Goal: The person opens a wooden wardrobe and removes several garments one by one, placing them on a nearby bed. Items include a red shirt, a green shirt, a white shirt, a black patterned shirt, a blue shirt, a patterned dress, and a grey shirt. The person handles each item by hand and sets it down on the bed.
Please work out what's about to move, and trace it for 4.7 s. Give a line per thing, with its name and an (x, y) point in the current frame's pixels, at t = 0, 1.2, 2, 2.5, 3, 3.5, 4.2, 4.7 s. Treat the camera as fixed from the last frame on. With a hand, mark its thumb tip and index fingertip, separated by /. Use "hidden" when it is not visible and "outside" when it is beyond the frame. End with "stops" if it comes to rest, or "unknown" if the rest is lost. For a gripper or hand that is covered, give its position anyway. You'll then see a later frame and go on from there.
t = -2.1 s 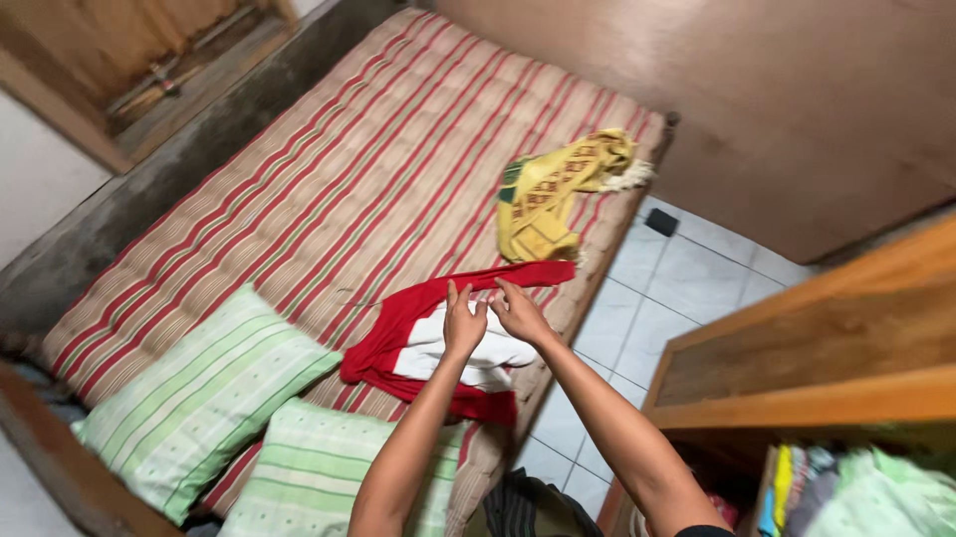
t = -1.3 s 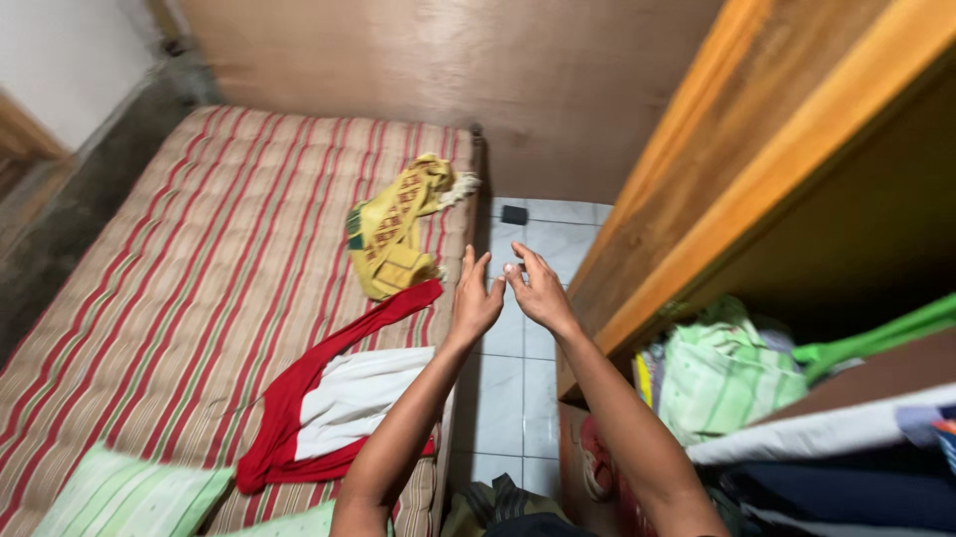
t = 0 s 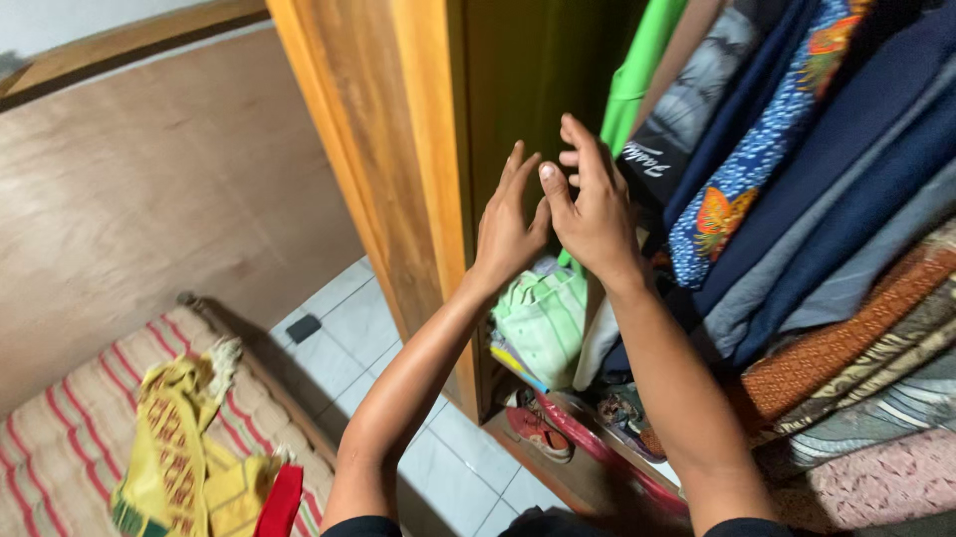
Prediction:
green shirt with black collar on hanger: (633, 82) (617, 106) (620, 100) (615, 119) (557, 183) (519, 216) (443, 309) (365, 374)
left hand: (546, 200)/(534, 153) outside outside (653, 2)/outside (533, 110)/(518, 106) (405, 261)/(406, 246) (287, 438)/(294, 410) (235, 502)/(240, 480)
right hand: (546, 166)/(568, 116) outside outside outside (525, 62)/(528, 52) (394, 226)/(405, 213) (270, 401)/(287, 365) (206, 464)/(225, 425)

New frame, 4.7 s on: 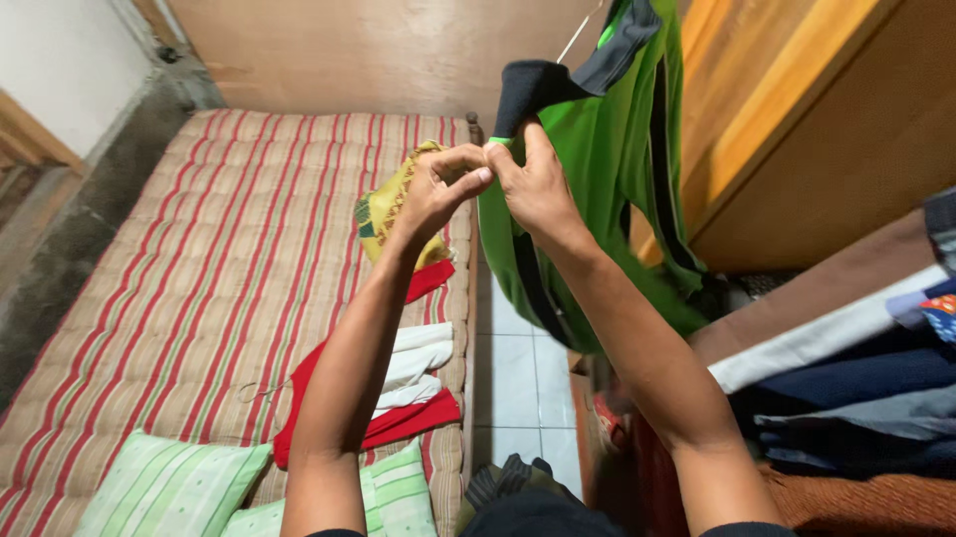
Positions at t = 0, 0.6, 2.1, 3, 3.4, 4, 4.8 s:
green shirt with black collar on hanger: (597, 179) (431, 239) (384, 348) (367, 375) (351, 386) stops
left hand: (489, 175)/(494, 172) (417, 222)/(419, 213) (334, 369)/(327, 361) (295, 425)/(295, 418) (278, 443)/(275, 439) (315, 418)/(288, 418) (388, 351)/(375, 336)
right hand: (493, 142)/(509, 137) (414, 191)/(412, 179) (323, 350)/(325, 344) (306, 433)/(304, 415) (314, 443)/(312, 429) (327, 420)/(327, 406) (388, 336)/(387, 322)

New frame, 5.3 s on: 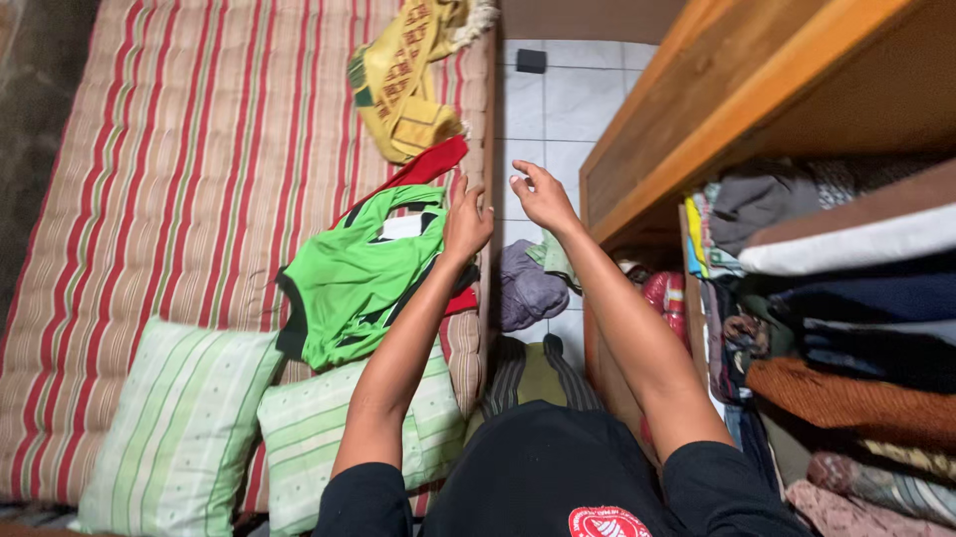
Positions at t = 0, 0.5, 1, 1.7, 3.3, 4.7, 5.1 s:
white and brown shirt on hanger: (851, 227) (851, 227) (851, 227) (851, 227) outside outside outside
left hand: (488, 209)/(480, 186) (577, 184)/(574, 160) (699, 158)/(706, 124) (935, 94)/outside outside outside outside
right hand: (513, 179)/(516, 162) (606, 166)/(612, 149) (737, 128)/(753, 105) outside outside unknown

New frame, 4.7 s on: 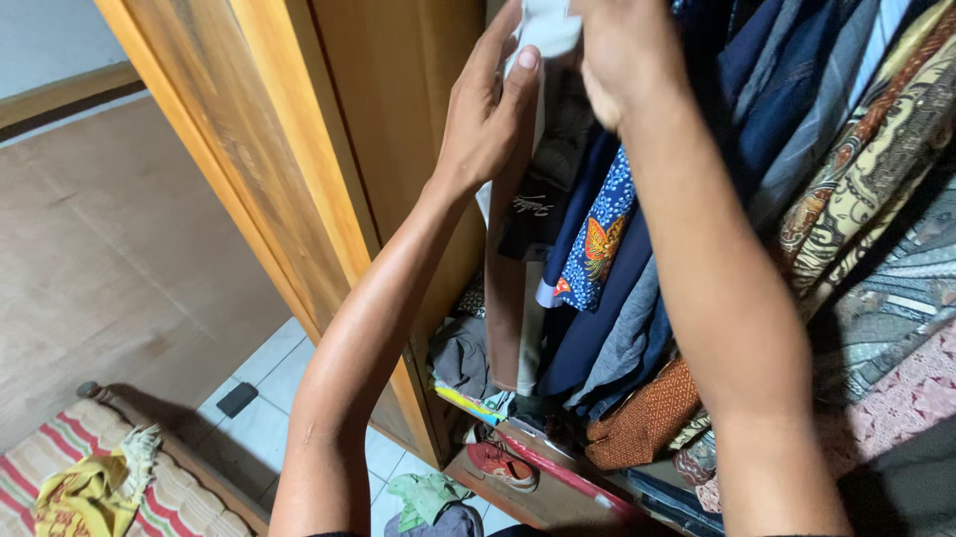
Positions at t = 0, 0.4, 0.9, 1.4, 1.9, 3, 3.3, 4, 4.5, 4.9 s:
white and brown shirt on hanger: (515, 209) (480, 232) (462, 284) (454, 269) (405, 342) outside outside outside outside outside
left hand: (529, 55)/(512, 3) (486, 95)/(486, 67) (445, 187)/(441, 153) (394, 262)/(395, 249) (317, 342)/(322, 328) outside outside outside outside outside

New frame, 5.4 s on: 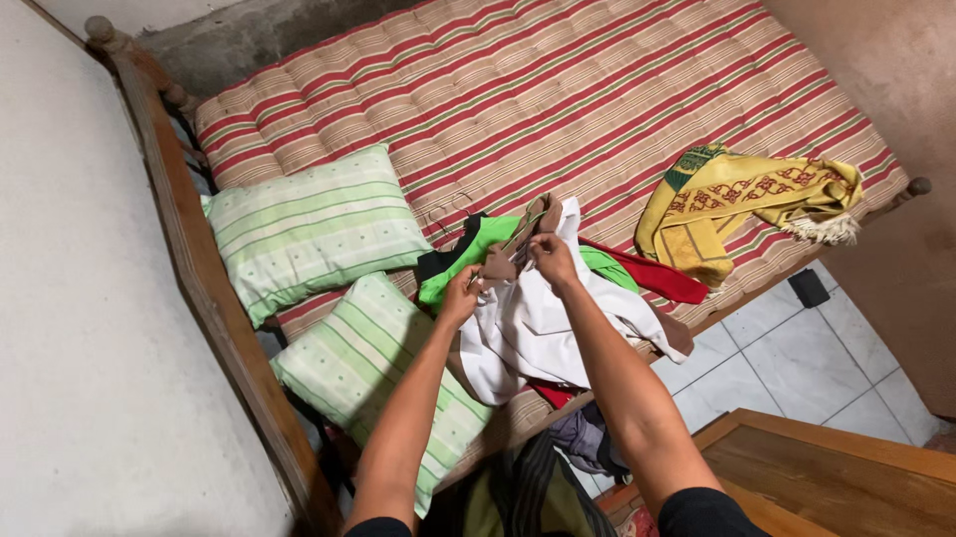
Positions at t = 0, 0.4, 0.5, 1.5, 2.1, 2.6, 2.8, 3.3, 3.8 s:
white and brown shirt on hanger: (545, 316) (537, 300) (535, 301) (525, 300) stops
left hand: (486, 276)/(489, 264) (467, 256)/(468, 244) (459, 255)/(461, 240) (505, 269)/(500, 241) (596, 283)/(599, 257) (728, 358)/(740, 327) (772, 404)/(793, 373) (891, 502)/(930, 477) outside
right hand: (526, 239)/(526, 235) (493, 254)/(493, 250) (487, 259)/(487, 255) (512, 261)/(514, 254) (608, 277)/(608, 266) (758, 370)/(763, 353) (827, 428)/(838, 410) outside outside

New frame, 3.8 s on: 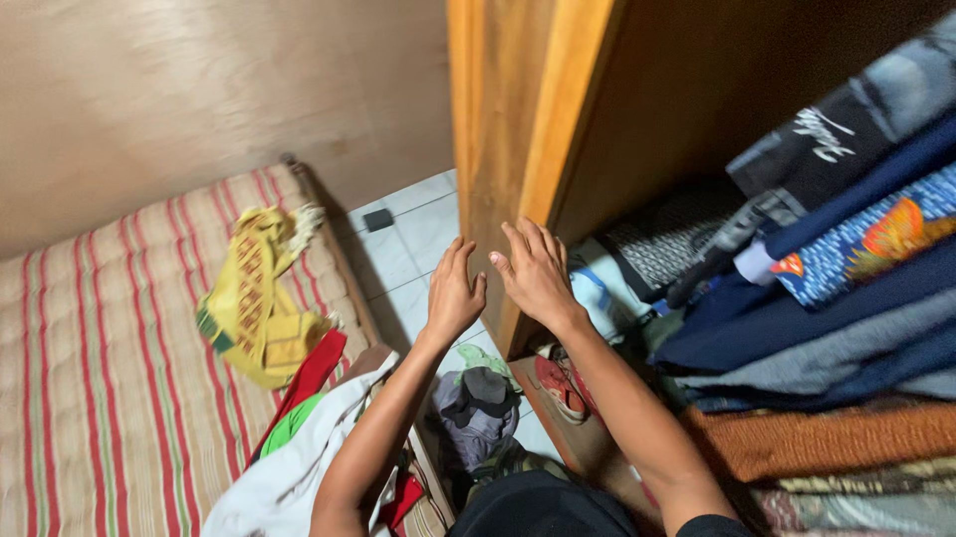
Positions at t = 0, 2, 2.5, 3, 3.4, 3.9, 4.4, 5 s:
black patterned shirt on hanger: (829, 134) (900, 130) (883, 117) (815, 144) (702, 202) (692, 218) (705, 227) (554, 277)
left hand: (482, 275)/(470, 243) outside outside outside (836, 21)/(832, 21) (684, 158)/(686, 145) (594, 187)/(599, 172) (419, 280)/(420, 267)
right hand: (494, 256)/(508, 223) (780, 61)/(784, 69) unknown

